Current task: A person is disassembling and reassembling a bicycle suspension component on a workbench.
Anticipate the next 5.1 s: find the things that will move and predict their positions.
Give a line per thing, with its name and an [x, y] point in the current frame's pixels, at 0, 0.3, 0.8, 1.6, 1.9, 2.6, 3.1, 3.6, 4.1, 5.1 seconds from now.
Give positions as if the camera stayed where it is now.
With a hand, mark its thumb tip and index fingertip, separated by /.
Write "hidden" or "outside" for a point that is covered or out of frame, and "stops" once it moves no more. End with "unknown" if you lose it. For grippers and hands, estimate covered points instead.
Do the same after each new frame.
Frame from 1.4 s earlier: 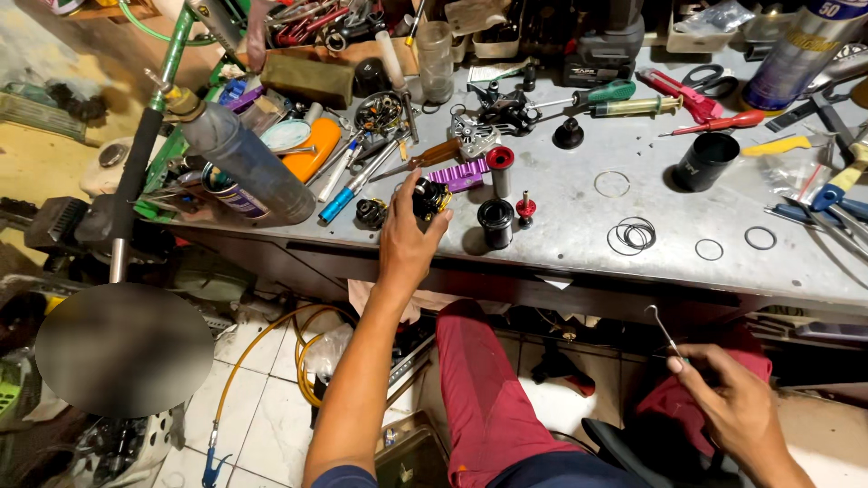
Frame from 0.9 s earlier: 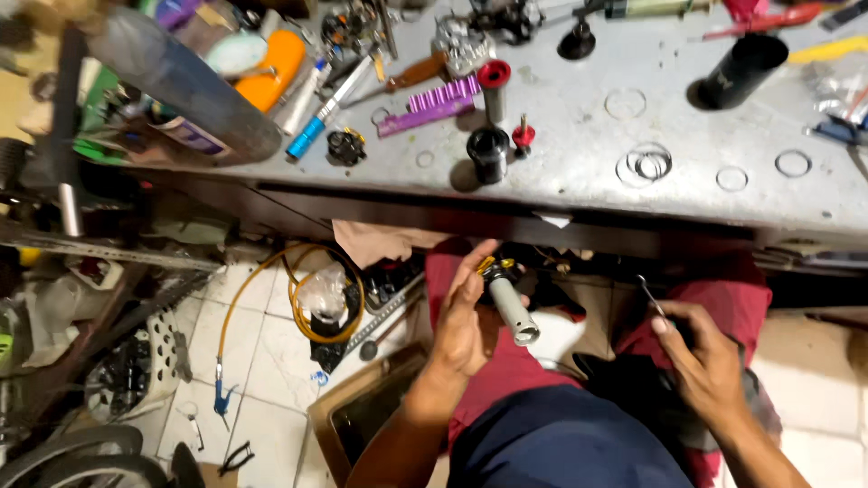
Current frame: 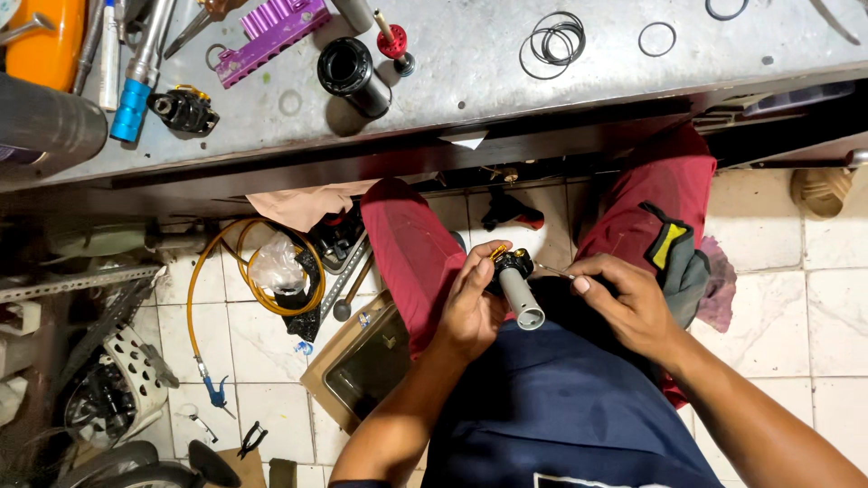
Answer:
black suspension damper with silver tube: [518, 286] [530, 288] [540, 288] [515, 275] [504, 270] [518, 271] [512, 268] [510, 269] [514, 270] [517, 265]
hook pick with green handle: [570, 277] [562, 281] [561, 280] [573, 264] [605, 243] [625, 231] [620, 233] [620, 234] [615, 236] [695, 188]
left hand: [482, 260]/[503, 243] [493, 264]/[510, 248] [501, 271]/[506, 252] [482, 253]/[514, 252] [474, 249]/[516, 258] [484, 251]/[519, 264] [479, 247]/[520, 265] [478, 247]/[517, 262] [480, 249]/[519, 264] [489, 242]/[524, 256]
right hand: [578, 276]/[563, 273] [570, 283]/[557, 280] [569, 280]/[554, 278] [580, 269]/[570, 266] [611, 250]/[602, 245] [632, 236]/[627, 237] [629, 238]/[622, 236] [627, 239]/[621, 238] [621, 243]/[615, 240] [676, 201]/[673, 191]

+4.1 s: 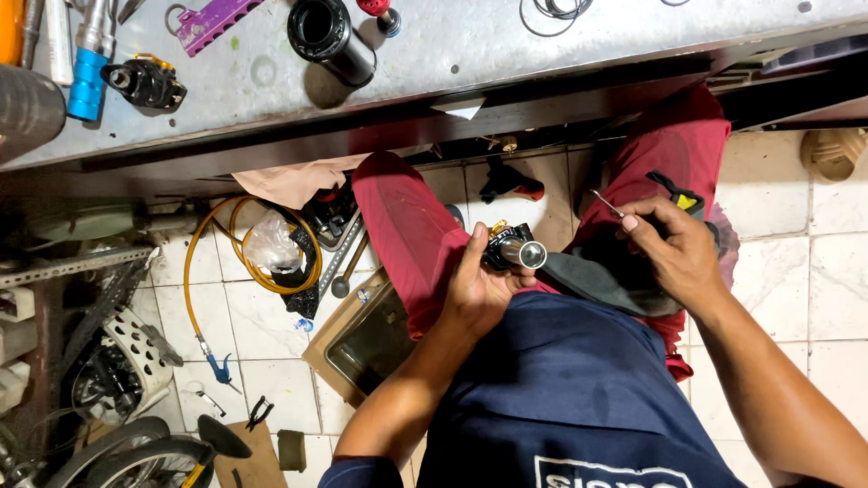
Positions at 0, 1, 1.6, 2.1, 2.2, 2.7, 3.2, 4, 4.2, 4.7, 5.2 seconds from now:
black suspension damper with silver tube: [514, 249] [517, 243] [515, 241] [502, 228] [502, 226] [506, 215] [515, 197] [529, 213] [532, 216] [505, 214] [511, 222]
hook pick with green handle: [623, 214] [689, 163] outside outside outside outside outside stops
small thin black O-ring: outside outside outside outside outside outside [665, 42] [562, 207] [563, 220] [573, 197] [576, 214]
left hand: [478, 227]/[518, 243] [487, 221]/[525, 234] [485, 218]/[521, 233] [473, 202]/[508, 219] [471, 201]/[506, 218] [471, 196]/[510, 207] [479, 186]/[515, 193] [494, 196]/[512, 212] [496, 197]/[516, 213] [476, 197]/[529, 208] [478, 202]/[528, 215]
right hand: [627, 218]/[620, 216] [691, 176]/[688, 164] outside outside outside outside [668, 63]/[674, 51] [568, 225]/[566, 219] [571, 231]/[571, 222] [577, 211]/[576, 208] [578, 217]/[579, 214]

